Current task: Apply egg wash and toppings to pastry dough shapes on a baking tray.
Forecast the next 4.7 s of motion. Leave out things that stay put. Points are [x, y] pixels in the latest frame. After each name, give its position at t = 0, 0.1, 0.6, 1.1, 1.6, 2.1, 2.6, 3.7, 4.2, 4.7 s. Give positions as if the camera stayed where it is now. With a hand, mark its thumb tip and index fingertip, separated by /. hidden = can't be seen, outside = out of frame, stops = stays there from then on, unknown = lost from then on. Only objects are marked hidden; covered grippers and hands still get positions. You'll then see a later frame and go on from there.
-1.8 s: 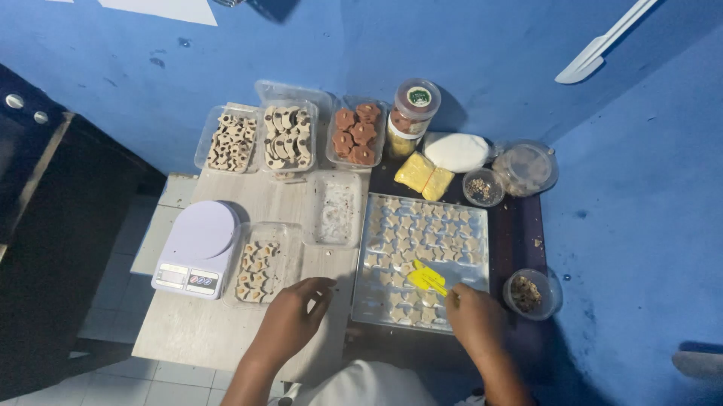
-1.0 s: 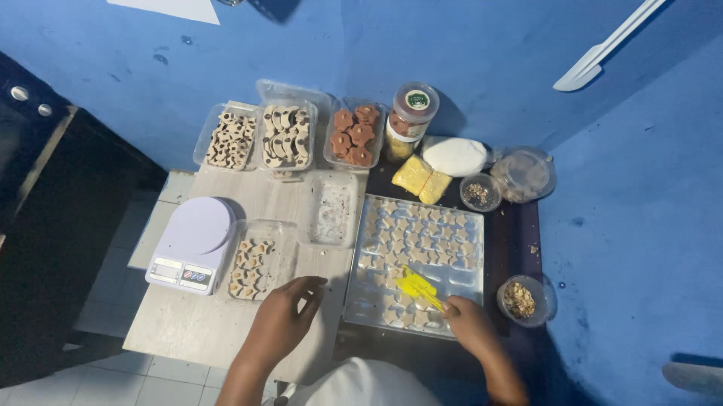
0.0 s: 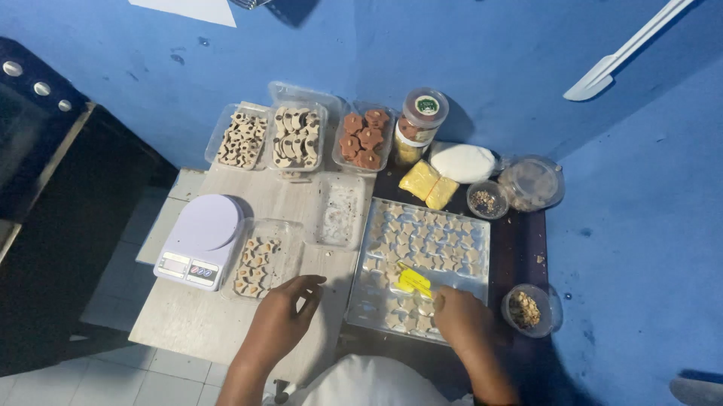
yellow plastic spatula: [426, 289] [430, 288] [456, 286] [434, 297] [432, 285] [428, 285] [429, 285] [320, 260] [288, 263] [280, 264]
star-shaped dough piece: hidden hidden hidden hidden hidden [401, 262] [404, 261] [291, 231] [260, 235] [256, 232]
left hand: [319, 295]/[324, 279] [317, 293]/[319, 280] [323, 292]/[326, 279] [319, 295]/[321, 282] [324, 298]/[327, 284] [324, 293]/[327, 280] [321, 293]/[324, 282] [268, 288]/[271, 275] [246, 269]/[249, 252] [257, 271]/[253, 237]
right hand: [438, 297]/[438, 301] [443, 295]/[445, 295] [473, 291]/[473, 294] [452, 297]/[451, 298] [443, 289]/[444, 293] [436, 293]/[439, 297] [441, 290]/[443, 293] [334, 271]/[332, 276] [292, 266]/[291, 275] [283, 269]/[281, 276]

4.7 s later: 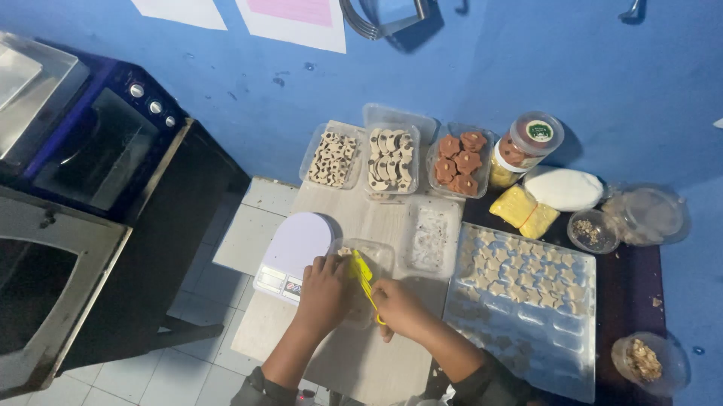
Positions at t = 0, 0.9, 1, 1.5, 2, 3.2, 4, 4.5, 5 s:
yellow plastic spatula: [367, 286] [417, 314] [438, 325] [603, 358] [681, 397] [682, 391] stops
left hand: [350, 293]/[347, 258] [395, 322]/[392, 300] [418, 334]/[416, 314] [579, 377]/[592, 349] [685, 393]/[692, 382] [699, 368]/[701, 356] [693, 395]/[702, 382] outside/[670, 394] [613, 380]/[621, 366]
right hand: [373, 293]/[369, 299] [431, 329]/[430, 335] [450, 348]/[448, 351] [598, 403]/[599, 387] outside [657, 372]/[660, 363] [650, 383]/[646, 373] [650, 387]/[641, 375] [657, 383]/[657, 375]

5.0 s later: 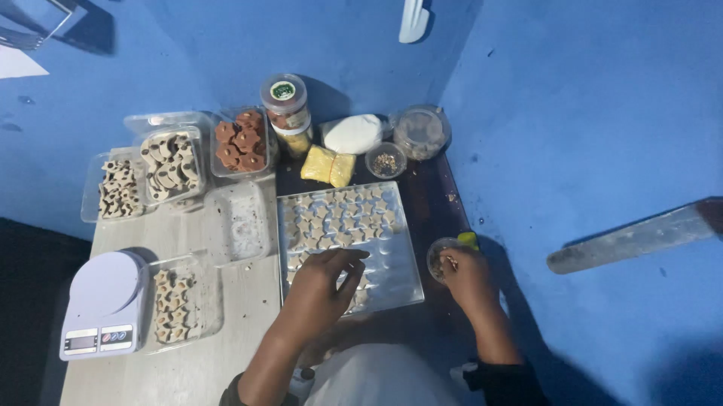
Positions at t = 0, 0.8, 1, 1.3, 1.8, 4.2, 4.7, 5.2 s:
yellow plastic spatula: [469, 246] [469, 246] [469, 246] [469, 246] [469, 246] hidden [389, 284] [373, 290]
left hand: [360, 271]/[365, 257] [282, 276]/[288, 261] [279, 277]/[284, 263] [287, 275]/[292, 262] [288, 281]/[295, 268] [400, 281]/[402, 270] [304, 290]/[306, 275] [273, 293]/[278, 281]
right hand: [445, 258]/[445, 251] [337, 283]/[335, 276] [342, 288]/[340, 280] [340, 284]/[341, 279] [340, 279]/[342, 274] unknown

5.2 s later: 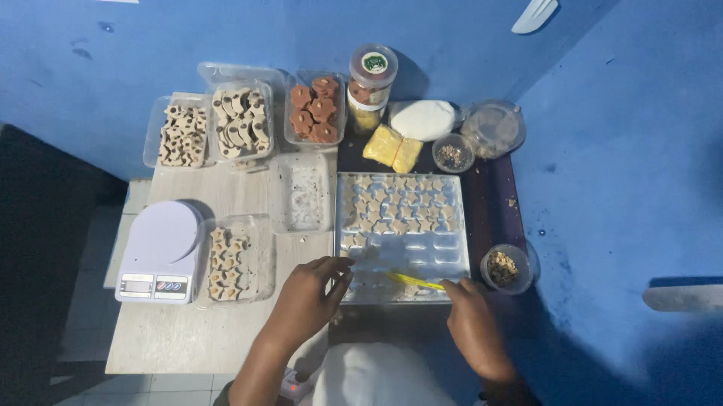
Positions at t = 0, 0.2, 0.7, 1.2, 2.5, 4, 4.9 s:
yellow plastic spatula: [425, 283] [424, 283] [422, 291] [421, 273] [416, 266] [424, 268] [421, 271]
left hand: [348, 276]/[352, 264] [344, 273]/[347, 262] [347, 262]/[351, 251] [345, 261]/[349, 251] [343, 264]/[346, 254] [371, 292]/[366, 278] [358, 296]/[354, 284]
right hand: [459, 305]/[444, 284] [458, 306]/[446, 283] [442, 307]/[441, 291] [444, 301]/[443, 283] [431, 282]/[431, 279] [432, 276]/[429, 272] [427, 277]/[431, 282]

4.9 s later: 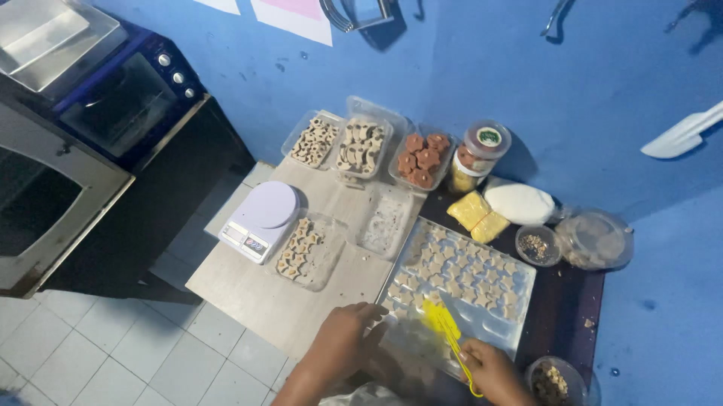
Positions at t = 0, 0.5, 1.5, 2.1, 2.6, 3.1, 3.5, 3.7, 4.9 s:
yellow plastic spatula: [452, 339] [388, 284] [318, 268] [320, 266] [373, 291] [503, 362] outside outside outside
star-shaped dough piece: [434, 298] [351, 232] hidden hidden hidden hidden hidden hidden hidden
left hand: [383, 327]/[384, 316] [321, 274]/[327, 262] [296, 247]/[301, 232] [299, 245]/[303, 230] [341, 268]/[357, 251] [482, 349]/[513, 341] [554, 392]/[595, 388] [559, 393]/[583, 391] [569, 388]/[582, 389]
right hand: [459, 353]/[461, 360] [396, 299]/[393, 304] [320, 270]/[320, 278] [321, 270]/[323, 281] [377, 309]/[377, 312] [504, 394]/[497, 390] outside outside [570, 388]/[574, 380]

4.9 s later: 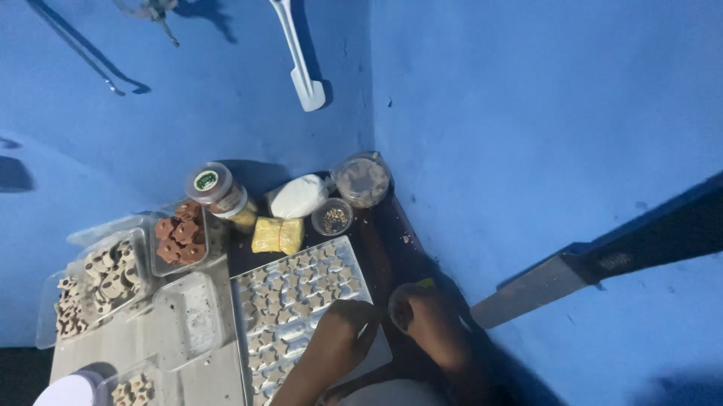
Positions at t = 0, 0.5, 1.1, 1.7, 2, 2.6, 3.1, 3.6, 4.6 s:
yellow plastic spatula: [428, 285] [428, 285] [428, 285] [428, 285] [428, 285] [428, 285] [428, 285] [428, 285] [442, 324]
left hand: [372, 325]/[379, 318] [308, 326]/[315, 314] [259, 359]/[263, 344] [233, 367]/[238, 354] [221, 371]/[228, 357] [204, 384]/[213, 368] [207, 390]/[215, 376] [243, 387]/[252, 369] [415, 362]/[424, 352]
right hand: [399, 312]/[397, 305] [404, 313]/[408, 309] [348, 337]/[347, 330] [316, 358]/[315, 348] [319, 358]/[314, 357] [320, 354]/[318, 351] [322, 355]/[326, 347] [315, 356]/[313, 344] [444, 365]/[443, 356]

